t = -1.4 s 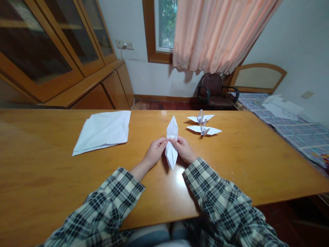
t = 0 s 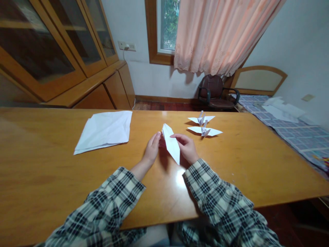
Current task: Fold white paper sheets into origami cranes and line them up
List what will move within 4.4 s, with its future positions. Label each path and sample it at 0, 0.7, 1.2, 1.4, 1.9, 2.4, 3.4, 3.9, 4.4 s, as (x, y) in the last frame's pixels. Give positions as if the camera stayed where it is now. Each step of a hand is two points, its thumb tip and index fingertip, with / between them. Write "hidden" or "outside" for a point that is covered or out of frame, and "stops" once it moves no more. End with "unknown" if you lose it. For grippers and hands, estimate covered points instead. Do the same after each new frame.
partly folded white origami crane: (171, 143) (167, 144) (168, 145) (169, 142) (169, 134) (170, 134) (173, 133) (172, 134) (170, 137)
left hand: (160, 133)/(164, 134) (165, 137)/(160, 129) (166, 136)/(166, 131) (168, 139)/(169, 135) (169, 140)/(169, 136) (171, 141)/(170, 137) (172, 140)/(172, 138) (172, 140)/(171, 140) (170, 138)/(170, 143)
right hand: (173, 140)/(171, 137) (169, 145)/(164, 141) (169, 145)/(165, 142) (170, 144)/(166, 142) (173, 143)/(168, 142) (174, 140)/(172, 144) (174, 137)/(178, 146) (176, 136)/(176, 146) (174, 137)/(176, 147)

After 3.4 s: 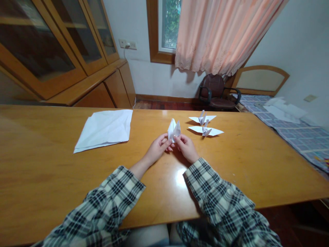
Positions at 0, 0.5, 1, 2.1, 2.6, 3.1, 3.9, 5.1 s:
partly folded white origami crane: (174, 132) (172, 134) (171, 136) (171, 141) (170, 144) (172, 149) (171, 140) (174, 136)
left hand: (172, 140)/(173, 137) (172, 139)/(171, 139) (170, 138)/(171, 142) (171, 139)/(171, 146) (170, 138)/(168, 146) (172, 142)/(170, 150) (175, 144)/(173, 142) (173, 140)/(171, 145)

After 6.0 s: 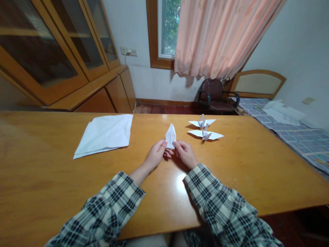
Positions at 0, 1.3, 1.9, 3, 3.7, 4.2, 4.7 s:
left hand: (168, 142)/(169, 147) (169, 142)/(170, 147) (171, 144)/(165, 143) (170, 143)/(169, 143) (171, 144)/(168, 142) (170, 144)/(165, 140) (170, 144)/(169, 141)
right hand: (175, 141)/(176, 152) (173, 143)/(174, 146) (172, 146)/(172, 149) (172, 145)/(174, 146) (172, 144)/(170, 144) (172, 143)/(172, 141) (173, 142)/(175, 143)

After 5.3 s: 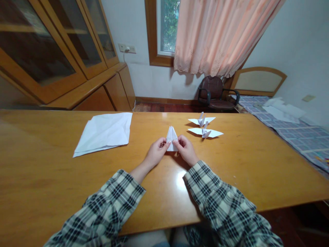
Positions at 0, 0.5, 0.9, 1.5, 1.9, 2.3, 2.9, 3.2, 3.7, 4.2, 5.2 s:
partly folded white origami crane: (172, 140) (174, 146) (173, 148) (174, 151) (176, 151) (179, 149) (175, 139) (175, 139) (172, 137) stops
left hand: (171, 143)/(170, 145) (173, 146)/(170, 150) (173, 145)/(172, 151) (175, 147)/(173, 153) (175, 150)/(171, 156) (177, 153)/(172, 158) (173, 145)/(170, 151) (174, 147)/(172, 150) (174, 146)/(172, 144) stops
right hand: (173, 140)/(177, 145) (174, 139)/(177, 147) (172, 142)/(175, 148) (174, 139)/(176, 146) (177, 137)/(180, 145) (182, 135)/(183, 143) (176, 137)/(177, 144) (176, 138)/(179, 145) (176, 138)/(179, 135) (177, 138)/(178, 135) (176, 139)/(175, 139)

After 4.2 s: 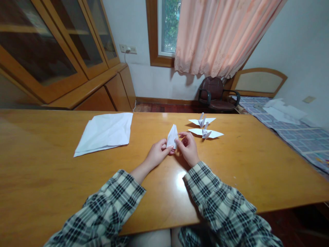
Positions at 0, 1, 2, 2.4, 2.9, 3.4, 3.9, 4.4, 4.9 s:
left hand: (175, 147)/(172, 146) (174, 146)/(173, 145) (169, 146)/(172, 143) (170, 144)/(172, 141) (171, 143)/(173, 141) (168, 139)/(170, 142) (170, 141)/(171, 144) stops
right hand: (177, 139)/(178, 135) (176, 139)/(176, 139) (176, 144)/(173, 144) (176, 145)/(172, 146) (176, 145)/(173, 147) (175, 145)/(172, 147) (176, 143)/(173, 142) stops

